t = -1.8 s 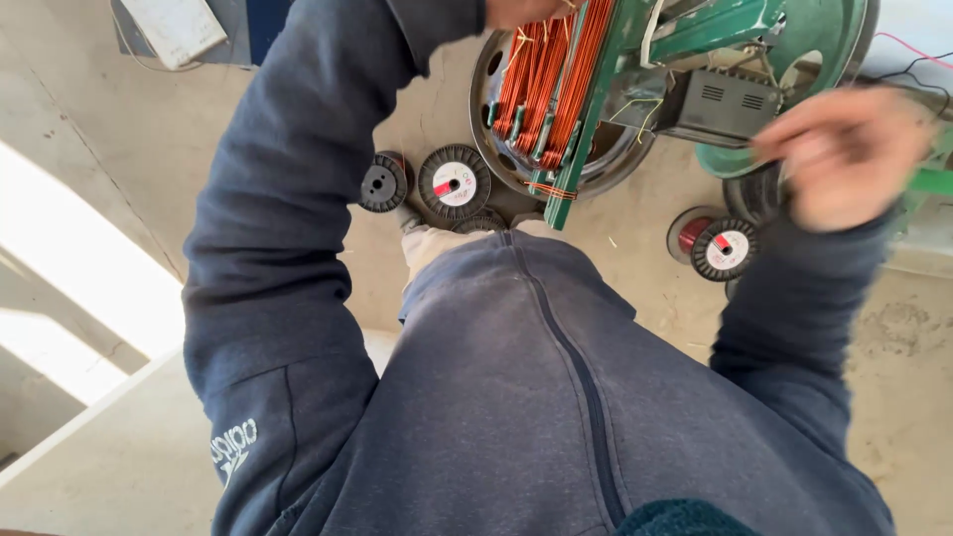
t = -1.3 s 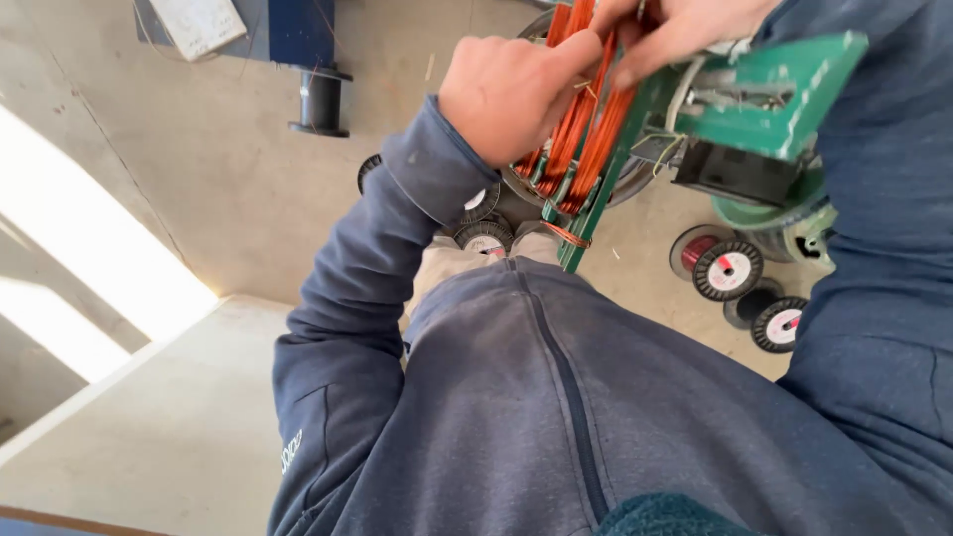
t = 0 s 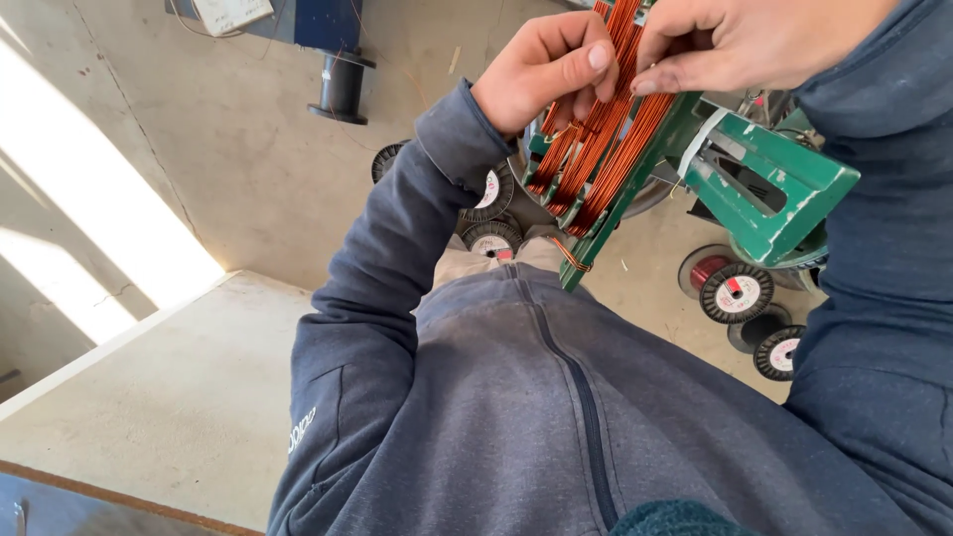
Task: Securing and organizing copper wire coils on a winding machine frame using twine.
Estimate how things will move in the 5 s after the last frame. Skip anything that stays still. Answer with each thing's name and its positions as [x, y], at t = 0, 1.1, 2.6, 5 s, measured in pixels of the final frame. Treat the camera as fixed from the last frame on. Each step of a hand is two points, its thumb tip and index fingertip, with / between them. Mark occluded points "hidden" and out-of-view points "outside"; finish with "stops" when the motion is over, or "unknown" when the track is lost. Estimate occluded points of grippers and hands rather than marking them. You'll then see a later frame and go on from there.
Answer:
left hand: [600, 58]/[598, 81] [591, 79]/[596, 72] [586, 93]/[599, 83] [607, 58]/[607, 53]
right hand: [644, 90]/[638, 87] [635, 87]/[628, 62] [688, 29]/outside unknown

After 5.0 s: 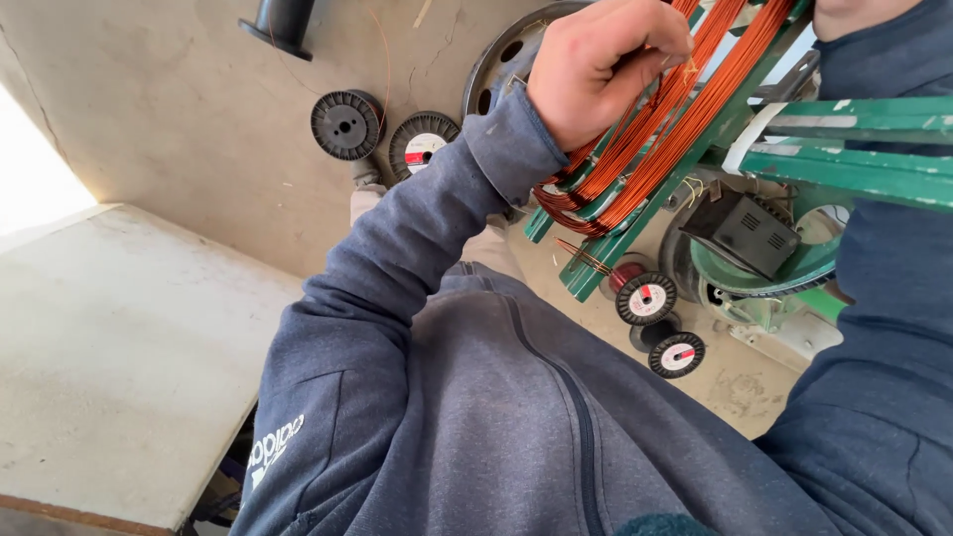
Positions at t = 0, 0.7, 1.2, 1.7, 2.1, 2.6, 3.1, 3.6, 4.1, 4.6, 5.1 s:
short yellow twine piece: [686, 67] [682, 77] [669, 86] [668, 84] [668, 88] [674, 95] [645, 119] [661, 108] [668, 117] [682, 97] [685, 65]
left hand: [666, 53]/[674, 47] [657, 65]/[662, 60] [656, 65]/[661, 60] [646, 95]/[664, 89] [640, 88]/[674, 78] [632, 98]/[655, 93] [594, 133]/[591, 123] [608, 94]/[605, 89] [660, 85]/[658, 73] [657, 102]/[690, 62] [666, 93]/[671, 72]

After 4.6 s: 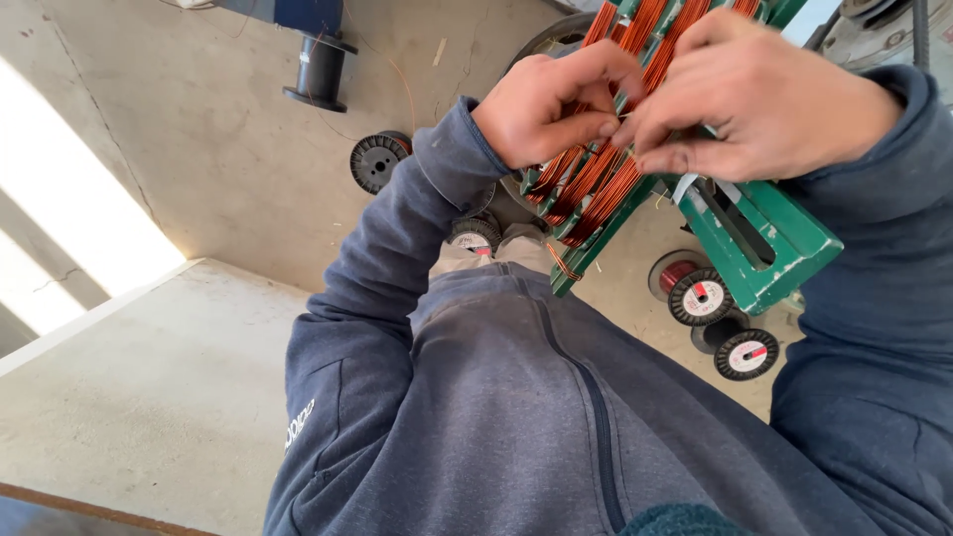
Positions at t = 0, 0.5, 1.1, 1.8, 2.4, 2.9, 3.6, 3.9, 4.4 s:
short yellow twine piece: [622, 122] [615, 96] [594, 108] [602, 116] [613, 113] [604, 133] [605, 107] [609, 109] [595, 104]
left hand: [606, 128]/[626, 89] [610, 119]/[610, 101] [597, 122]/[593, 107] [591, 106]/[582, 89] [596, 119]/[597, 111] [557, 150]/[549, 141] [564, 181]/[573, 173] [568, 174]/[571, 168] [566, 178]/[564, 169]
right hand: [649, 176]/[639, 161] [640, 131]/[645, 54] [637, 119]/[627, 84] [628, 128]/[630, 101] [625, 127]/[629, 96] [662, 125]/[651, 106] [617, 107]/[585, 74] [610, 84]/[610, 64] [611, 100]/[568, 77]

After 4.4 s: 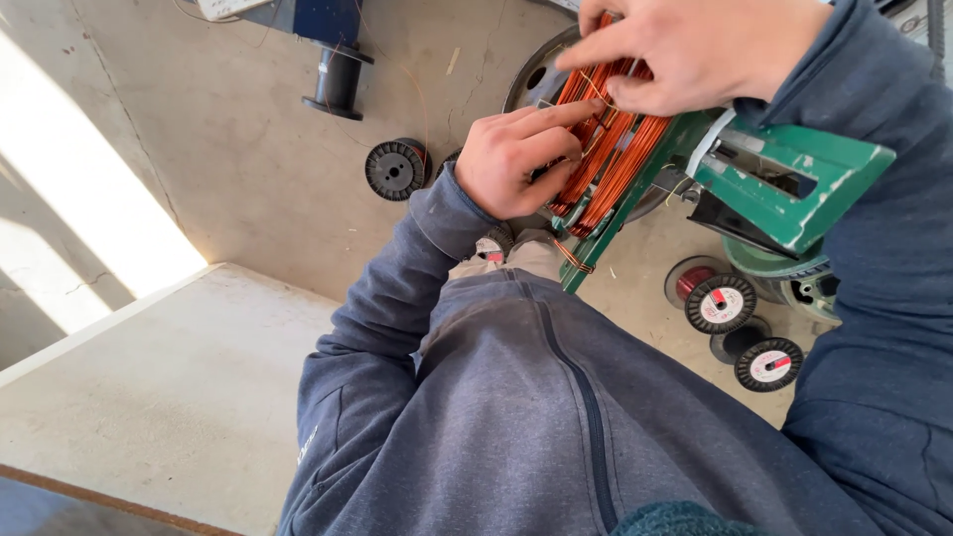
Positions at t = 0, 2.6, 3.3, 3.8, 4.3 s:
thin yellow twine strand: hidden hidden [514, 398] [556, 426] [574, 430]
left hand: [567, 163]/[565, 153] [563, 325]/[564, 312] [517, 406]/[520, 399] [554, 442]/[555, 442] [562, 426]/[562, 429]

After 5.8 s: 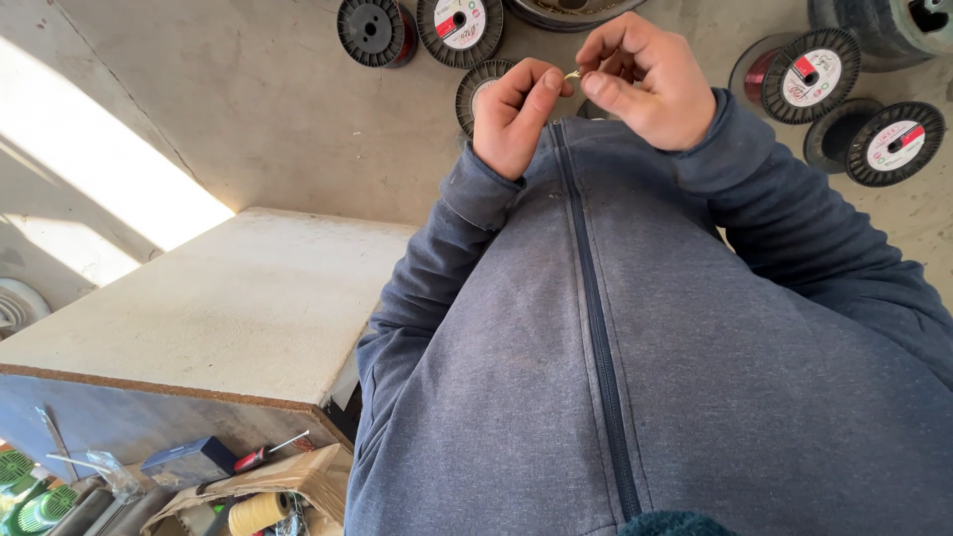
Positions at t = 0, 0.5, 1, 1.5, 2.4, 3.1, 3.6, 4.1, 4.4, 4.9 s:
thin yellow twine strand: [572, 74] [569, 69] [535, 60] [517, 83] [537, 63] outside [434, 163] outside outside outside
left hand: [551, 78]/[561, 87] [554, 75]/[560, 78] [537, 83]/[545, 54] [497, 87]/[493, 68] [489, 127]/[483, 125] [294, 93]/[272, 59] [333, 190]/[345, 187] outside outside outside
right hand: [594, 78]/[589, 55] [580, 78]/[585, 64] [557, 80]/[562, 67] [541, 87]/[544, 76] [579, 14]/[579, 22] outside [524, 179]/[540, 136] [931, 209]/[937, 215] outside outside

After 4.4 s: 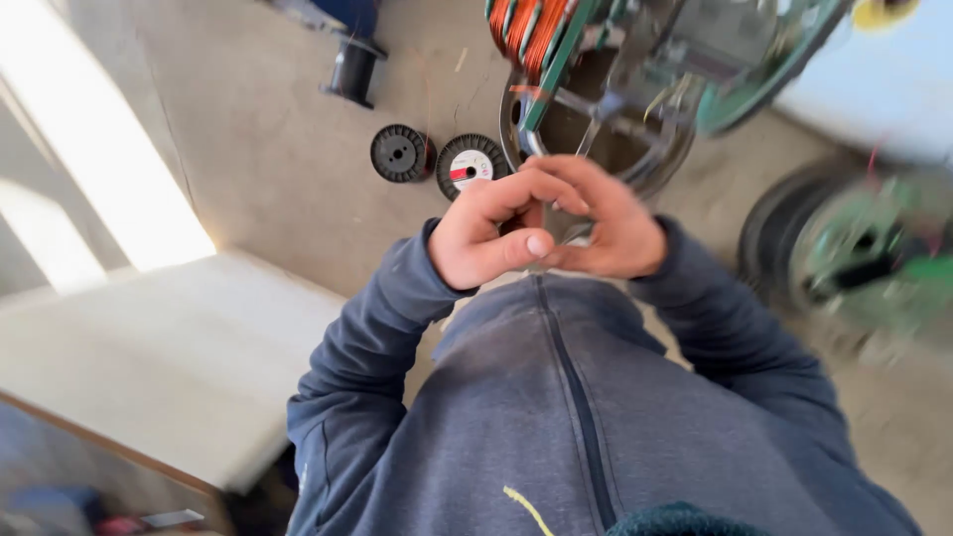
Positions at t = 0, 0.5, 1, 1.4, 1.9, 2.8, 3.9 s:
thin yellow twine strand: [546, 247] [637, 157] [653, 128] [553, 125] outside hidden hidden
left hand: [545, 246]/[570, 210] [577, 157]/[598, 133] [705, 140]/[721, 80] [575, 137]/[581, 99] outside outside outside
right hand: [541, 256]/[535, 171] [658, 163]/[645, 189] [647, 163]/[646, 156] [577, 137]/[596, 131] [591, 73]/[574, 85] outside outside

